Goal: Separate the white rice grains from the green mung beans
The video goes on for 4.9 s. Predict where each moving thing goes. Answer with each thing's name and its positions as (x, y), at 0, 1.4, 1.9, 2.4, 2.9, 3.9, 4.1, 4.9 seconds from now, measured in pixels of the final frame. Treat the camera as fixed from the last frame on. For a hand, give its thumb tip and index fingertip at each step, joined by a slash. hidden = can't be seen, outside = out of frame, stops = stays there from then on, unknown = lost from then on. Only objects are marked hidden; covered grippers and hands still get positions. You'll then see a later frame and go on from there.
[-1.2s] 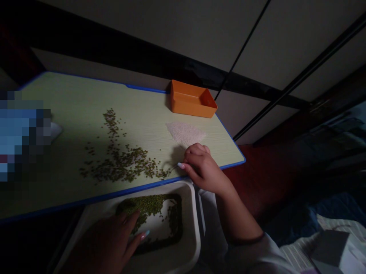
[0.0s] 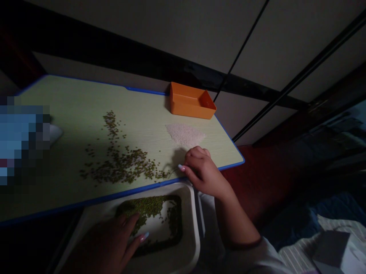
small clear plastic scoop: (174, 170) (176, 167) (171, 167) (169, 166) (170, 170) (168, 169) (168, 170) (161, 171)
right hand: (179, 166)/(185, 175) (183, 164)/(189, 172) (177, 164)/(183, 170) (176, 163)/(181, 170) (177, 165)/(185, 172) (174, 166)/(182, 173) (173, 167)/(181, 174) (165, 168)/(173, 175)

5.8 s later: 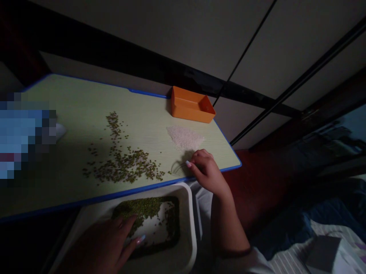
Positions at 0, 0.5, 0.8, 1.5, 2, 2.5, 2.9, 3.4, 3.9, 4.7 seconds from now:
small clear plastic scoop: (179, 166) (172, 163) (172, 165) (174, 169) (169, 167) (173, 166) (169, 166) (168, 166) (167, 169) (165, 172)
right hand: (186, 163)/(190, 171) (177, 159)/(184, 166) (177, 161)/(185, 168) (180, 166)/(190, 172) (174, 164)/(185, 171) (178, 165)/(188, 171) (175, 162)/(184, 169) (173, 163)/(184, 169) (172, 165)/(183, 170) (169, 169)/(179, 176)

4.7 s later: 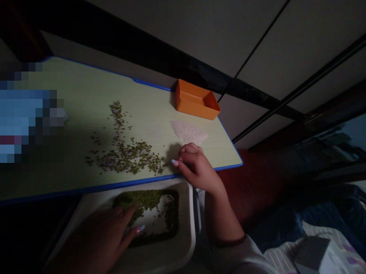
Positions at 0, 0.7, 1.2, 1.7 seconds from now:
small clear plastic scoop: (168, 165) (166, 164) (173, 166) (180, 157)
right hand: (171, 162)/(181, 171) (169, 161)/(178, 170) (177, 164)/(183, 174) (186, 154)/(189, 163)

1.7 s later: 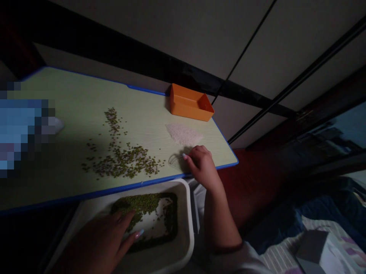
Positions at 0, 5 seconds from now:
small clear plastic scoop: (176, 159) (204, 124)
left hand: (134, 230)/(136, 218) (137, 204)/(138, 195)
right hand: (182, 156)/(186, 164) (213, 122)/(206, 132)

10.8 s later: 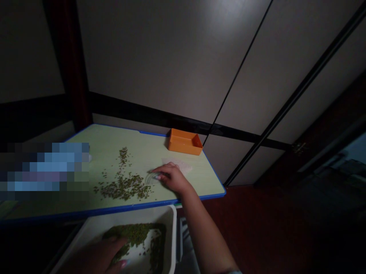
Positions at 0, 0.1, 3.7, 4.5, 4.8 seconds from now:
small clear plastic scoop: (152, 178) (154, 179) (159, 186) (157, 184) (156, 185)
right hand: (155, 177)/(149, 173) (156, 178)/(150, 174) (164, 185)/(163, 184) (162, 186)/(162, 185) (161, 185)/(160, 185)

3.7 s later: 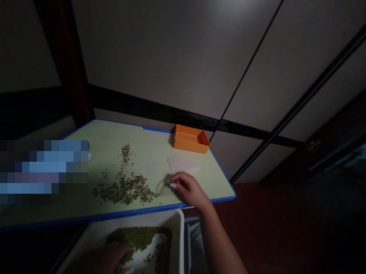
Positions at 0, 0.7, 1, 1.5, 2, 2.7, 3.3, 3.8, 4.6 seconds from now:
small clear plastic scoop: (164, 186) (162, 185) (160, 185) (160, 184) (160, 183) (157, 183) (162, 182) (158, 182) (156, 181)
right hand: (169, 186)/(168, 185) (167, 186)/(167, 186) (165, 185)/(165, 186) (167, 185)/(165, 184) (168, 183)/(166, 182) (165, 183)/(165, 182) (168, 182)/(168, 183) (164, 184)/(164, 184) (160, 184)/(163, 180)

